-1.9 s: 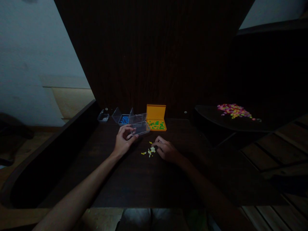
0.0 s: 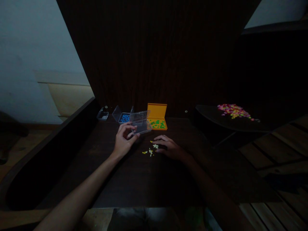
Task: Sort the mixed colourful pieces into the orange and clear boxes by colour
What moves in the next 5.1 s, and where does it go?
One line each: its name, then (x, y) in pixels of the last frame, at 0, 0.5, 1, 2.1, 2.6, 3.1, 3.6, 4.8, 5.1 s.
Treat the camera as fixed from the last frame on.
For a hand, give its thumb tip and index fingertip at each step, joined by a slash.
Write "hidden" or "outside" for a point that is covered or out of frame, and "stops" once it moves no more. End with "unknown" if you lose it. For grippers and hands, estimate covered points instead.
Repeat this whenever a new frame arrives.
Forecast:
clear hinged plastic box: (141, 124) (141, 125) (140, 124) (139, 123) (140, 123) (141, 125) (144, 128) stops
right hand: (156, 151)/(151, 144) (155, 150)/(151, 148) (158, 150)/(152, 147) (160, 150)/(155, 148) (163, 149)/(155, 144) (162, 148)/(156, 149) (163, 146)/(157, 147) (163, 143)/(160, 146) (164, 143)/(161, 145)

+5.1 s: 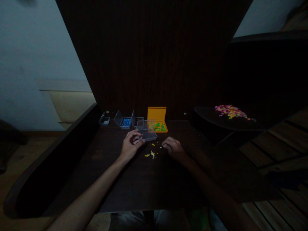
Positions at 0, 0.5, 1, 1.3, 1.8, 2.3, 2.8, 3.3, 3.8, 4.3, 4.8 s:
left hand: (145, 141)/(140, 137) (145, 141)/(140, 137) (144, 140)/(139, 137) (144, 140)/(140, 136) (141, 136)/(139, 131) (142, 138)/(138, 129) (145, 141)/(139, 127) (147, 143)/(141, 128) (146, 142)/(141, 128) (144, 140)/(139, 128) (143, 140)/(138, 127)
right hand: (165, 145)/(162, 148) (164, 145)/(162, 148) (163, 146)/(161, 148) (164, 146)/(160, 148) (167, 146)/(161, 148) (166, 144)/(162, 146) (161, 136)/(159, 138) (152, 136)/(147, 138) (161, 135)/(155, 137) (170, 150)/(168, 147) (165, 148)/(159, 141)

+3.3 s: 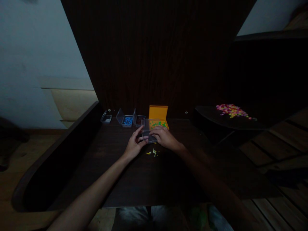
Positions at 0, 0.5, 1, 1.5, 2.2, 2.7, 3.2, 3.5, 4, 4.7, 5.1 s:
bunch of pale cream pieces: hidden (164, 144) (164, 144) (164, 144) (164, 144) (164, 144) (164, 145) (165, 145) (165, 144) (167, 140) (156, 134)
right hand: (154, 135)/(149, 136) (163, 133)/(157, 135) (171, 148)/(170, 145) (166, 147)/(161, 139) (164, 145)/(160, 145) (164, 145)/(158, 142) (163, 145)/(159, 146) (163, 144)/(159, 147) (165, 143)/(161, 146) (167, 140)/(164, 142) (157, 134)/(153, 134)

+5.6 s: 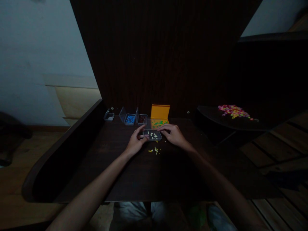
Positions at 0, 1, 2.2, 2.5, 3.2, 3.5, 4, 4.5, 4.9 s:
right hand: (162, 131)/(157, 132) (159, 140)/(156, 139) (159, 154)/(156, 150) (157, 149)/(156, 149) (155, 147)/(155, 145) (156, 146)/(156, 145) (155, 147)/(155, 145) (154, 149)/(154, 146) (157, 145)/(156, 145)

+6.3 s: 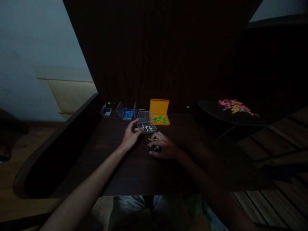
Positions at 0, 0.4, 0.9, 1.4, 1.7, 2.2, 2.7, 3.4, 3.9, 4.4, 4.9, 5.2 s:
right hand: (151, 154)/(148, 147) (151, 147)/(150, 139) (160, 152)/(158, 149) (157, 153)/(154, 148) (156, 149)/(155, 144) (156, 151)/(154, 144) (150, 150)/(149, 146) (156, 148)/(152, 145) (156, 147)/(151, 149) (159, 150)/(152, 153) (159, 150)/(152, 152) (159, 134)/(153, 135)

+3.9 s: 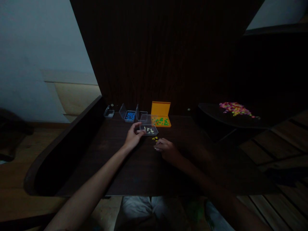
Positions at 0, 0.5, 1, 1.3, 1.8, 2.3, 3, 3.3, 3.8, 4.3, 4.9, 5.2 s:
clear hinged plastic box: (149, 128) (149, 128) (149, 128) (149, 128) (152, 130) (141, 128) (106, 126) (106, 124) (103, 123) (95, 120) stops
small clear plastic box: (109, 112) (109, 112) (109, 112) (109, 112) (109, 112) (109, 112) (109, 112) (109, 112) (109, 112) (111, 111) (109, 107) (113, 100)
bunch of pale cream pieces: (150, 130) (150, 130) (150, 130) (151, 131) (153, 134) (141, 131) (108, 127) (107, 126) (105, 123) hidden hidden hidden
bunch of pale cream pieces: (157, 148) hidden hidden hidden (154, 134) (143, 132) (109, 127) (108, 126) (106, 123) hidden hidden hidden
left hand: (146, 131)/(142, 123) (146, 131)/(142, 124) (146, 131)/(142, 123) (147, 131)/(143, 123) (150, 135)/(147, 125) (138, 135)/(132, 126) (108, 132)/(102, 130) (110, 130)/(101, 131) (110, 130)/(100, 131) (113, 118)/(112, 118) (114, 114)/(113, 113) (117, 108)/(116, 109)
right hand: (157, 148)/(153, 150) (161, 152)/(154, 154) (161, 152)/(153, 153) (160, 136)/(155, 137) (156, 131)/(147, 131) (169, 130)/(163, 133) (164, 138)/(159, 139) (164, 139)/(159, 140) (164, 139)/(158, 139) (163, 139)/(158, 137) (156, 142)/(154, 133) (154, 142)/(151, 134)

